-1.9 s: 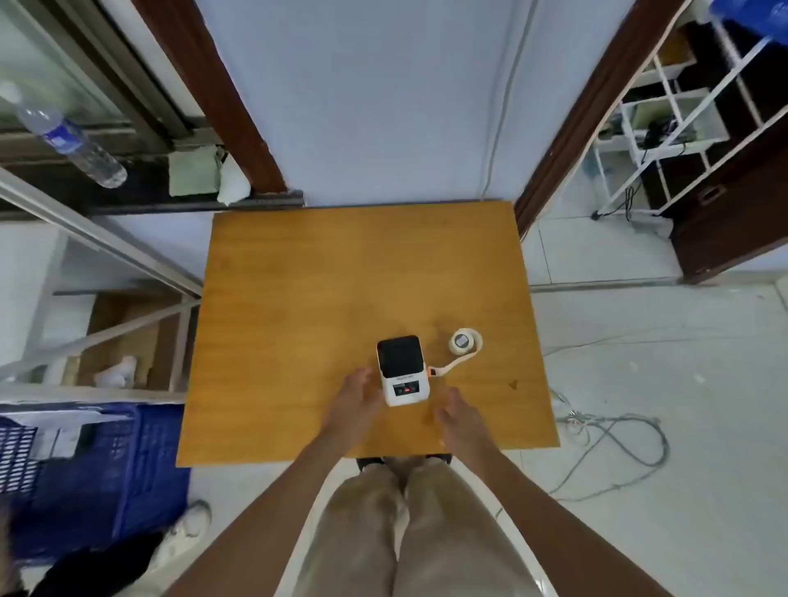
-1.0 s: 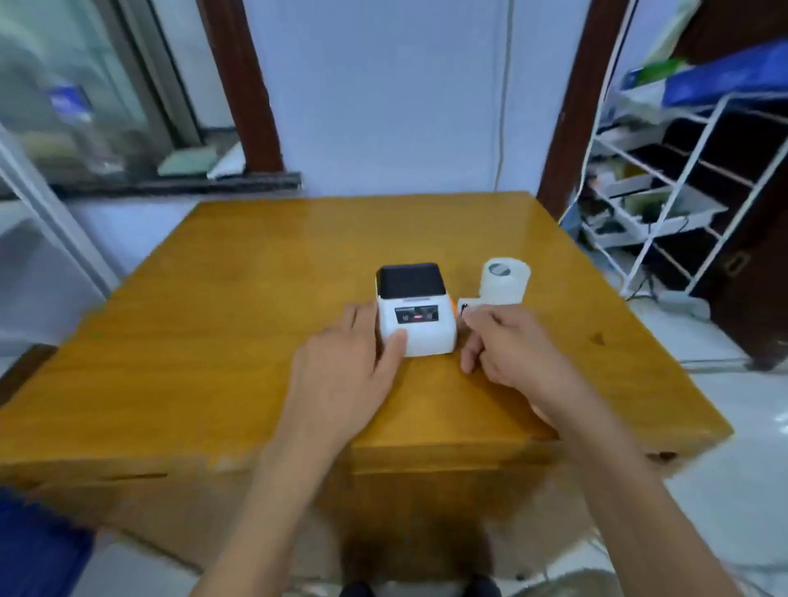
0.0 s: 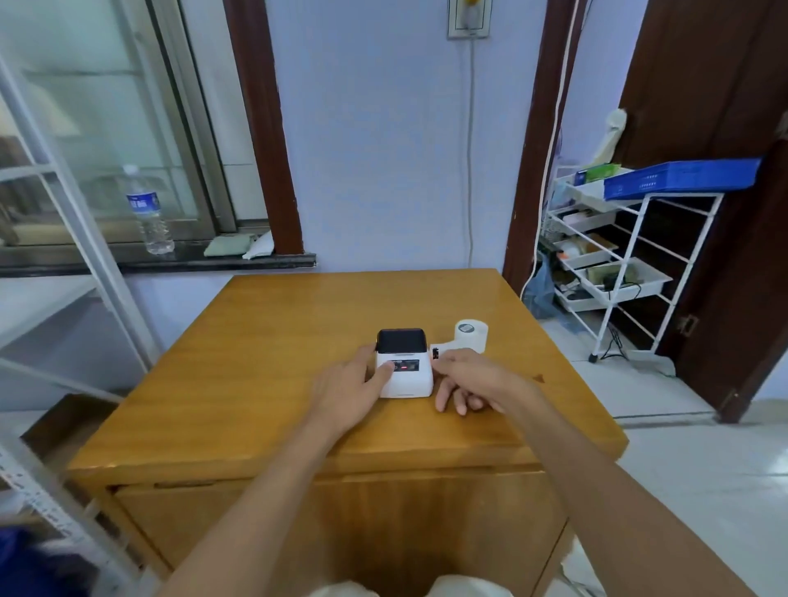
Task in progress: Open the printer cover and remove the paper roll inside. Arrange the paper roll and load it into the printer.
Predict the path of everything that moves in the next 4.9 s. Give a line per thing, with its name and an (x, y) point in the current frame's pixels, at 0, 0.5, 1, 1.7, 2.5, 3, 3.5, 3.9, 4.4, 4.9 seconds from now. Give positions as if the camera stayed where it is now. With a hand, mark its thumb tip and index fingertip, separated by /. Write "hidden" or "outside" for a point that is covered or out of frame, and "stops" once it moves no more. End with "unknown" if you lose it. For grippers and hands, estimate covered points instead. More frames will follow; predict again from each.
small white paper roll: hidden hidden hidden hidden (399, 344) (392, 343) (395, 344) (438, 322) (485, 364) (485, 366)
right hand: (437, 358)/(433, 377) (434, 360)/(436, 384) (423, 345)/(434, 386) (419, 287)/(433, 329) (401, 348)/(397, 343) (400, 349)/(398, 345) (400, 345)/(398, 340) (444, 331)/(448, 328) (485, 374)/(494, 373) (499, 327)/(506, 317)

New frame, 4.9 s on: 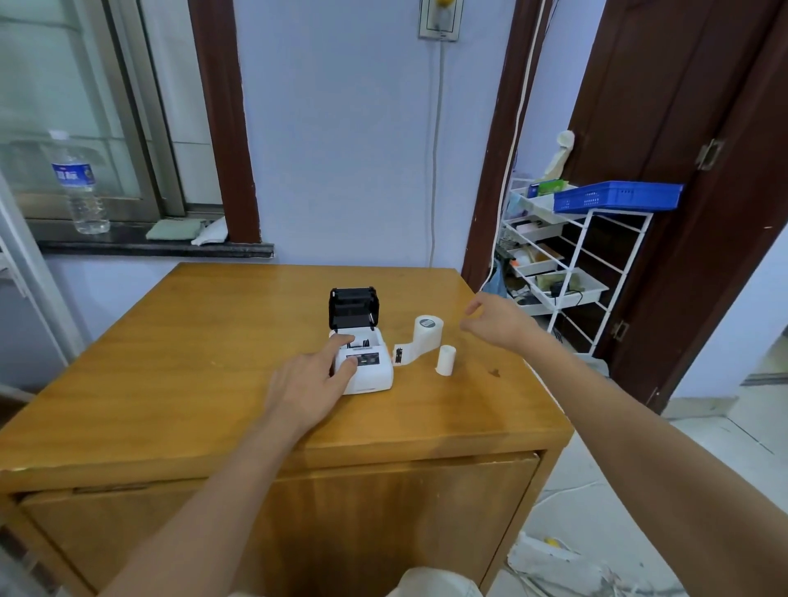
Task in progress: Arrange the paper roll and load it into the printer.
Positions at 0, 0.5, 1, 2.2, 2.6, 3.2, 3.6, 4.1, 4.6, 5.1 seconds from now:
large white label roll with loose end: (427, 332) (398, 325) (387, 331) (405, 596) outside outside outside (453, 588) (435, 591) (421, 594)
left hand: (348, 353)/(348, 333) (348, 351)/(349, 331) (330, 333)/(329, 323) (383, 396)/(384, 397) (403, 400)/(400, 391) (424, 419)/(434, 404) (410, 400)/(426, 385) (396, 409)/(413, 394) (395, 438)/(424, 428) (373, 427)/(398, 412)
right hand: (459, 322)/(466, 313) (410, 331)/(432, 327) (402, 319)/(412, 303) (426, 486)/(445, 503) (427, 427)/(425, 406) (421, 445)/(415, 414) (392, 453)/(392, 417) (392, 461)/(396, 414) (406, 458)/(399, 433) (425, 460)/(394, 411)

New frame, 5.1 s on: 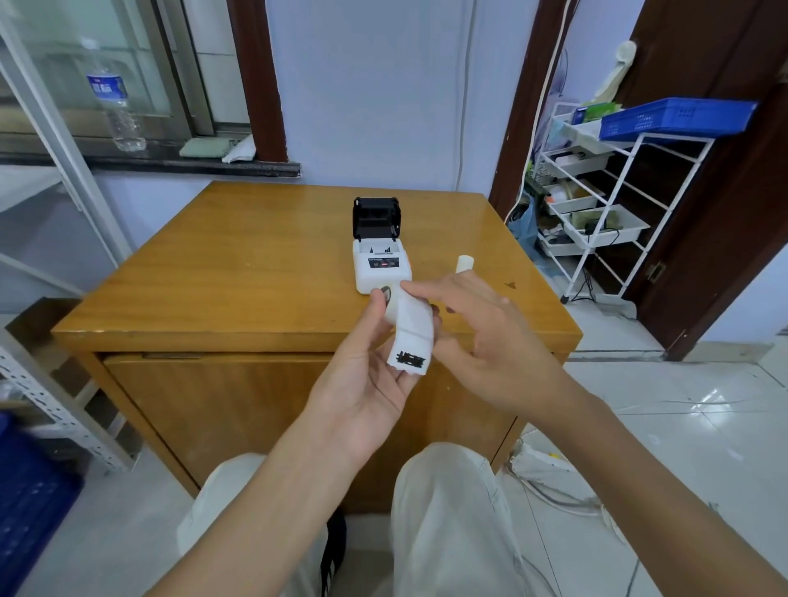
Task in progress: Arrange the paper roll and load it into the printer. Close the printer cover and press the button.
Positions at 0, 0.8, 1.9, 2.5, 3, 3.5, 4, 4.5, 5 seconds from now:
large white label roll with loose end: (406, 313) (421, 214) (381, 234) (377, 250) (372, 248) (378, 249) stops
left hand: (387, 294)/(412, 293) (372, 253)/(366, 227) (374, 263)/(362, 253) (375, 265)/(351, 248) (376, 264)/(352, 245) (376, 263)/(351, 243) (369, 252)/(351, 239) (375, 262)/(350, 234) (375, 261)/(350, 228)
right hand: (433, 329)/(408, 287) (421, 221)/(421, 205) (384, 243)/(379, 237) (385, 247)/(379, 248) (386, 244)/(379, 242) (395, 253)/(387, 250) (386, 280)/(391, 257) (387, 195)/(383, 174) (386, 213)/(378, 212)

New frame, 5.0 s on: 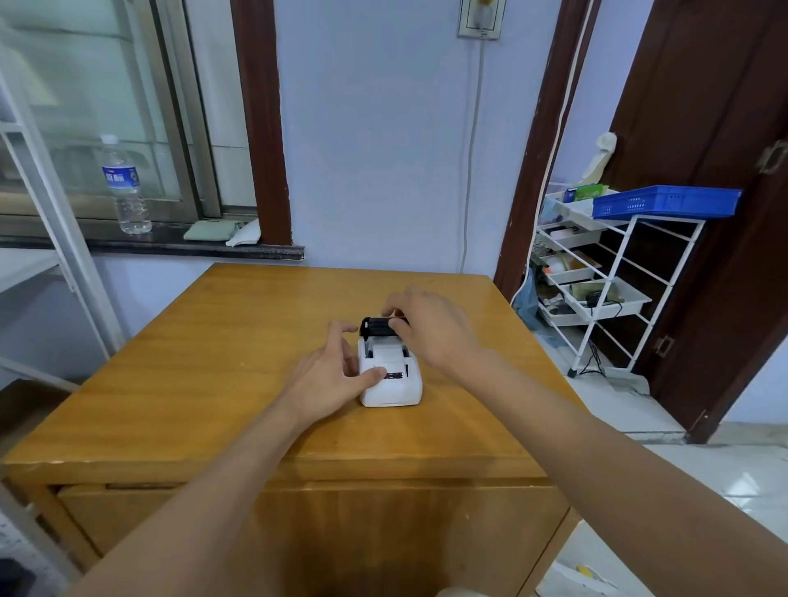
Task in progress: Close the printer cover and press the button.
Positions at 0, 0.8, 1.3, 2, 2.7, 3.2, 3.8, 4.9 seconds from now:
left hand: (383, 366)/(355, 326) (380, 362)/(357, 329) (387, 369)/(360, 333) (379, 361)/(358, 337) (376, 359)/(360, 333) (373, 365)/(359, 341) stops
right hand: (395, 314)/(386, 311) (386, 342)/(380, 331) (383, 347)/(379, 338) (386, 346)/(374, 336) (414, 359)/(401, 329) (406, 361)/(407, 329) (406, 363)/(405, 330) (402, 366)/(404, 331)

